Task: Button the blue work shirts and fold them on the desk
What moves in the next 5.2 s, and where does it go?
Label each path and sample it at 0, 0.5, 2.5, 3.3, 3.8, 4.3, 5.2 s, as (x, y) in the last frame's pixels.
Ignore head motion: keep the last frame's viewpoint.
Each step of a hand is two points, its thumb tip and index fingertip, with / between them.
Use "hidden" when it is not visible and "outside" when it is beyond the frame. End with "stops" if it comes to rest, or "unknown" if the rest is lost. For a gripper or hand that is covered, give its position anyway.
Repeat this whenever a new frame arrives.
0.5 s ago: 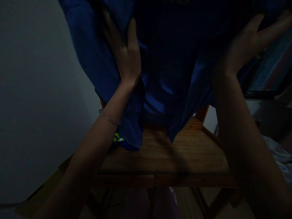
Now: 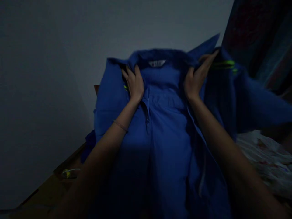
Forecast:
blue work shirt with thin neon stripe: (167, 137) (154, 160) (161, 159) (160, 162) (162, 163) (163, 160) (163, 156)
left hand: (137, 69)/(129, 65) (139, 123)/(139, 122) (161, 132)/(161, 131) (131, 133)/(132, 132) (121, 120)/(120, 120) (155, 134)/(153, 130) (157, 132)/(159, 125)

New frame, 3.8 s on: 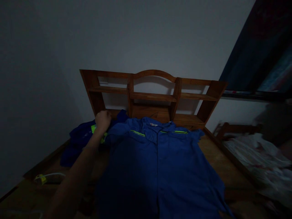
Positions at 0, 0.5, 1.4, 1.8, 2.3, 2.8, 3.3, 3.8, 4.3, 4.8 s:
blue work shirt with thin neon stripe: (158, 167) (160, 162) (160, 158) (160, 160) (159, 165) (158, 168) (157, 155) (158, 158) stops
left hand: (113, 115)/(113, 115) (153, 132)/(151, 128) (155, 130)/(158, 123) (156, 132)/(156, 124) (154, 139)/(151, 138) (155, 139)/(155, 136) (149, 130)/(152, 125) (152, 131)/(154, 130) (155, 136)/(154, 134) (155, 135)/(157, 134)

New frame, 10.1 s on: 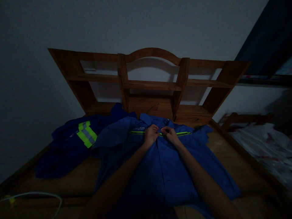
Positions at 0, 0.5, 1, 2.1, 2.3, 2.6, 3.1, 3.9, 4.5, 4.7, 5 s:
left hand: (159, 134)/(159, 130) (160, 133)/(158, 134) (159, 133)/(159, 133) (157, 126)/(158, 124) (156, 133)/(158, 132) (157, 147)/(157, 142) (161, 150)/(163, 144) (159, 145)/(158, 144) (159, 143)/(158, 140) (159, 143)/(159, 140) (159, 143)/(157, 134)
right hand: (162, 130)/(161, 131) (162, 130)/(161, 130) (161, 130)/(160, 130) (164, 129)/(162, 121) (167, 141)/(163, 137) (170, 147)/(164, 145) (169, 144)/(164, 145) (167, 146)/(161, 145) (166, 144)/(163, 142) (166, 143)/(163, 142) (164, 142)/(163, 141)

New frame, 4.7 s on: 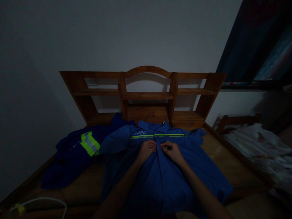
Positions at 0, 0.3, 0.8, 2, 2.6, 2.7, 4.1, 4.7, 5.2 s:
left hand: (157, 148)/(156, 145) (157, 148)/(155, 139) (159, 145)/(155, 143) (158, 150)/(153, 146) (158, 151)/(153, 146) (158, 152)/(154, 147) (121, 134)/(118, 132) (123, 123)/(122, 119) (155, 161)/(158, 160)
right hand: (163, 147)/(160, 146) (161, 146)/(160, 146) (160, 149)/(159, 148) (159, 152)/(159, 148) (160, 149)/(161, 151) (160, 148)/(160, 151) (193, 135)/(194, 134) (183, 134)/(186, 127) (168, 164)/(163, 162)

